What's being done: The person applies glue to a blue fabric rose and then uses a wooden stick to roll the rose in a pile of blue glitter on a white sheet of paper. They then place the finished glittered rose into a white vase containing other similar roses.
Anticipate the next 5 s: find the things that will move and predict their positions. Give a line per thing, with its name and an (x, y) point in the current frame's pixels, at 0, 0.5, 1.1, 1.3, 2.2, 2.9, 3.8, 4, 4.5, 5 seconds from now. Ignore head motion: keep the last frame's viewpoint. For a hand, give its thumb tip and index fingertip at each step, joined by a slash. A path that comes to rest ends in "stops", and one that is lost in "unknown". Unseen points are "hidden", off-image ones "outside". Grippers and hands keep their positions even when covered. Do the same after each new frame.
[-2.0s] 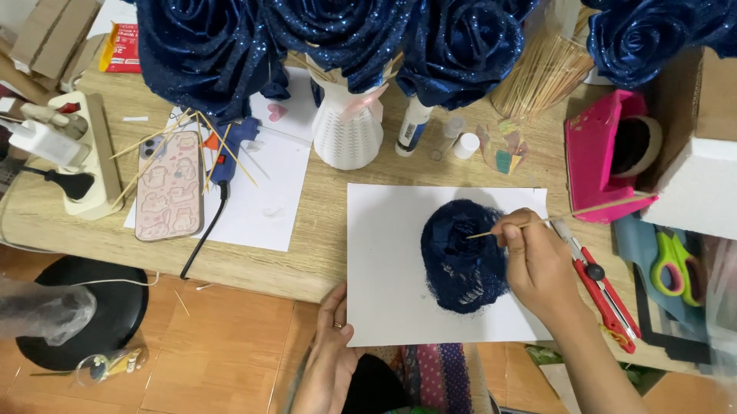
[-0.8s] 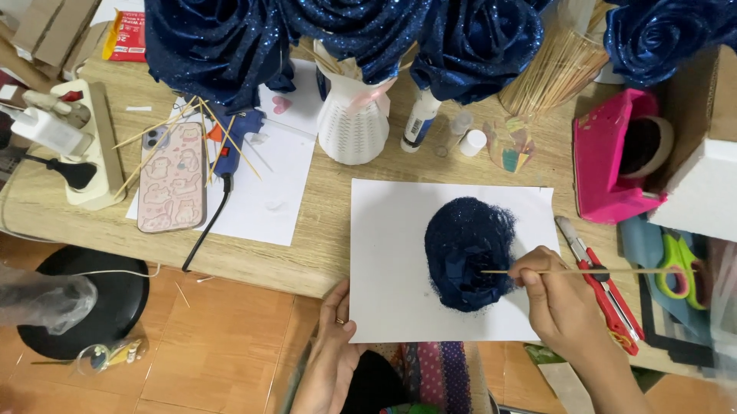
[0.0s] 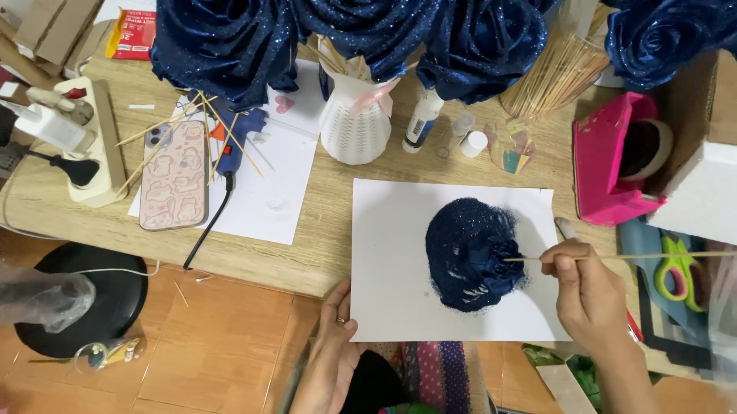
blue fabric rose on a wooden stick: (495, 261) (490, 244) (476, 230) (475, 229) (462, 244) (466, 249) (477, 259) (493, 264) (494, 266) (494, 254)
right hand: (563, 259)/(546, 261) (560, 233)/(542, 236) (530, 212)/(519, 219) (526, 211)/(514, 216) (513, 236)/(499, 241) (517, 261)/(522, 267) (575, 291)/(568, 291) (578, 308)/(565, 291) (550, 317)/(541, 302) (551, 308)/(541, 291)

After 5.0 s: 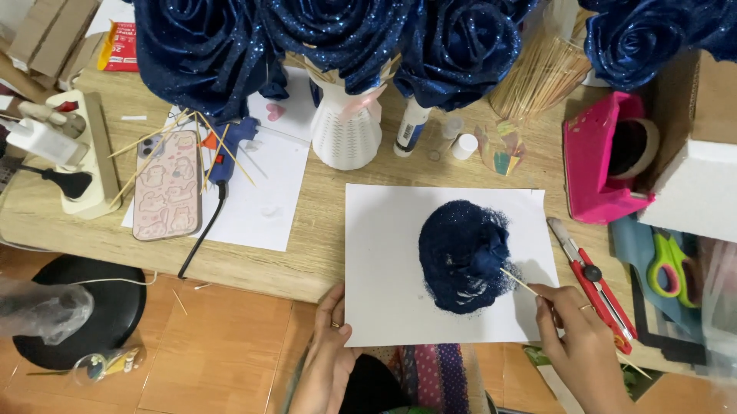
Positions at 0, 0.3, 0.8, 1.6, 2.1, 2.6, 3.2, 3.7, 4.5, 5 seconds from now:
blue fabric rose on a wooden stick: (487, 254) (479, 261) (488, 256) (487, 257) (476, 264) (480, 263) (490, 252) (482, 260) (602, 286) (601, 250)
left hand: (345, 325)/(341, 284) (344, 324)/(340, 283) (345, 324)/(341, 283) (345, 324)/(341, 283) (345, 322)/(343, 282) (345, 322)/(341, 281) (344, 323)/(341, 282) (346, 321)/(341, 280) (323, 316)/(317, 273) (383, 306)/(399, 281)
right hand: (544, 307)/(534, 290) (540, 305)/(531, 292) (543, 302)/(532, 288) (553, 297)/(539, 281) (555, 294)/(539, 281) (551, 293)/(538, 279) (558, 289)/(543, 275) (553, 292)/(541, 279) (590, 297)/(608, 264) (546, 266)/(559, 244)

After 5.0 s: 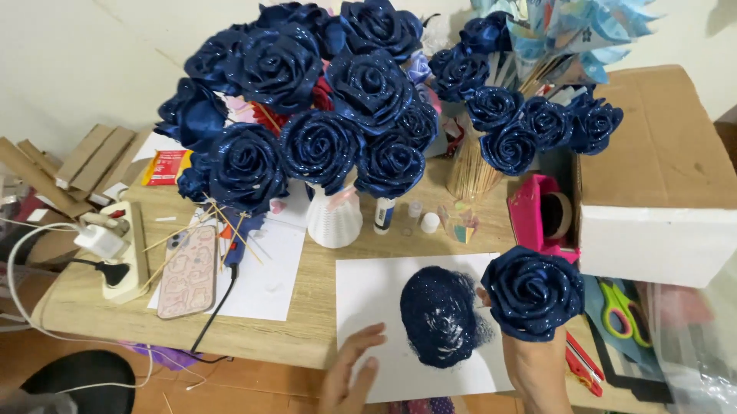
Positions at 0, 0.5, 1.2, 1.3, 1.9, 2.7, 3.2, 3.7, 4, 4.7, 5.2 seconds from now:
blue fabric rose on a wooden stick: (532, 292) (519, 250) (515, 246) (519, 241) (570, 226) (574, 221) (574, 221) (574, 220) (575, 216) (574, 204) (569, 206)
left hand: (372, 362)/(384, 338) (445, 318)/(449, 300) (441, 297)/(448, 305) (442, 295)/(449, 303) (369, 212)/(303, 189) (351, 187)/(299, 175) (352, 198)/(309, 175) (337, 208)/(328, 188) (336, 208)/(316, 182) (333, 209)/(326, 193) (356, 206)/(324, 197)
right hand: (496, 310)/(502, 292) (472, 291)/(473, 278) (465, 294)/(463, 290) (466, 293)/(461, 287) (486, 286)/(483, 279) (488, 284)/(489, 274) (489, 285)/(488, 276) (486, 285)/(486, 278) (485, 283)/(484, 276) (479, 277)/(479, 268) (478, 280)/(478, 272)

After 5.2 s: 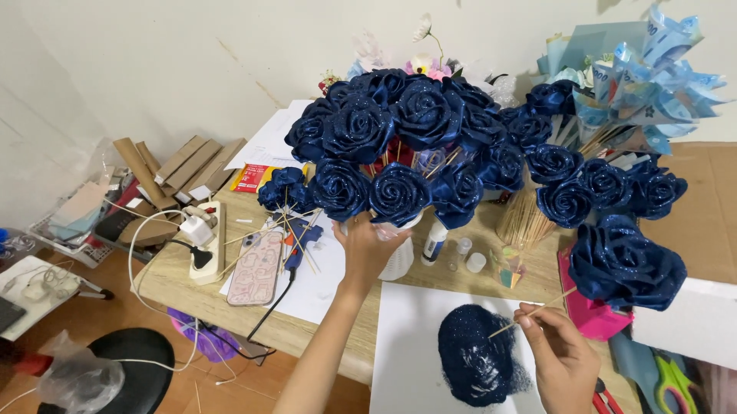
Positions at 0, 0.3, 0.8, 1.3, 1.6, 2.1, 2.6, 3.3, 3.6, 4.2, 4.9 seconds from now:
blue fabric rose on a wooden stick: (624, 265) (620, 263) (633, 266) (617, 255) (603, 249) (606, 263) (652, 249) (590, 51) outside outside outside
left hand: (411, 235)/(383, 223) (405, 236)/(378, 233) (388, 245)/(347, 216) (482, 352)/(490, 344) (489, 357)/(494, 354) (479, 367)/(486, 369) (444, 353)/(445, 329) (383, 267)/(386, 251) (379, 261)/(381, 249) (351, 275)/(355, 262) (334, 145)/(337, 143)
right hand: (523, 321)/(524, 314) (520, 322)/(522, 313) (528, 324)/(528, 315) (515, 329)/(515, 318) (511, 338)/(512, 324) (549, 313)/(545, 297) (571, 293)/(574, 285) (601, 45)/(599, 43) (504, 52)/(510, 49) (427, 59)/(430, 60) (442, 59)/(447, 58)

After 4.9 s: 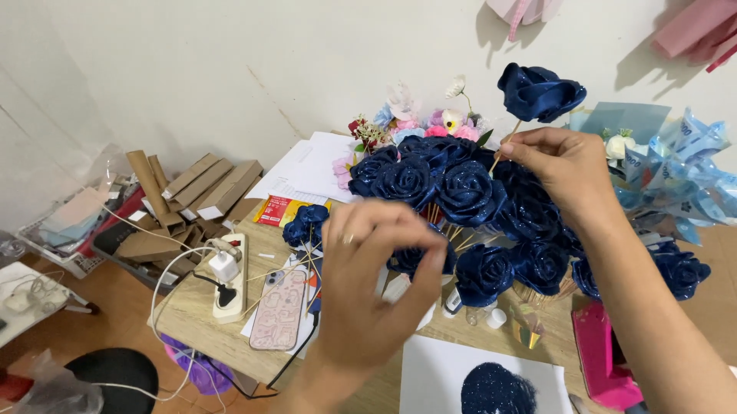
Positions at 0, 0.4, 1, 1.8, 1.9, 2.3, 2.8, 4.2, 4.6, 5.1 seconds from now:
blue fabric rose on a wooden stick: (540, 94) (581, 72) (609, 65) (599, 69) (595, 70) (557, 107) (512, 122) (478, 136) (472, 135) (471, 138)
left hand: (439, 252)/(440, 249) (504, 137)/(500, 141) (528, 137)/(525, 144) (520, 135)/(515, 145) (533, 142)/(517, 132) (396, 266)/(400, 238) (422, 311)/(393, 278) (441, 300)/(415, 269) stops
right hand: (502, 146)/(505, 144) (528, 130)/(528, 132) (572, 100)/(578, 107) (559, 112)/(563, 110) (556, 112)/(558, 108) (528, 143)/(533, 128) (493, 157)/(497, 147) (473, 168)/(476, 166) stops

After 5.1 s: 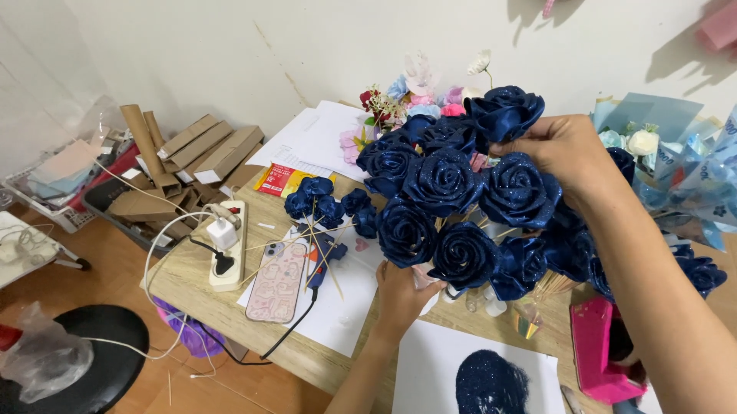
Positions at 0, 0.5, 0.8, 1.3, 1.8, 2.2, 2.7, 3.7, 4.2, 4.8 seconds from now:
blue fabric rose on a wooden stick: (503, 113) (515, 123) (515, 123) (515, 123) (515, 123) (515, 123) (515, 123) (515, 123) (510, 123) (509, 119)
left hand: (445, 284)/(421, 250) (440, 286)/(419, 259) (444, 284)/(427, 262) (445, 277)/(431, 262) (447, 280)/(437, 275) (447, 291)/(430, 269) (366, 304)/(350, 272) (444, 286)/(430, 254) (435, 287)/(422, 263) (443, 283)/(428, 263)
right hand: (495, 152)/(497, 145) (561, 163)/(549, 166) (653, 223)/(637, 220) (577, 260)/(537, 231) outside/(632, 410) outside (563, 408)/(552, 405) (599, 134)/(553, 150) (545, 171)/(509, 180) (502, 177)/(474, 165)

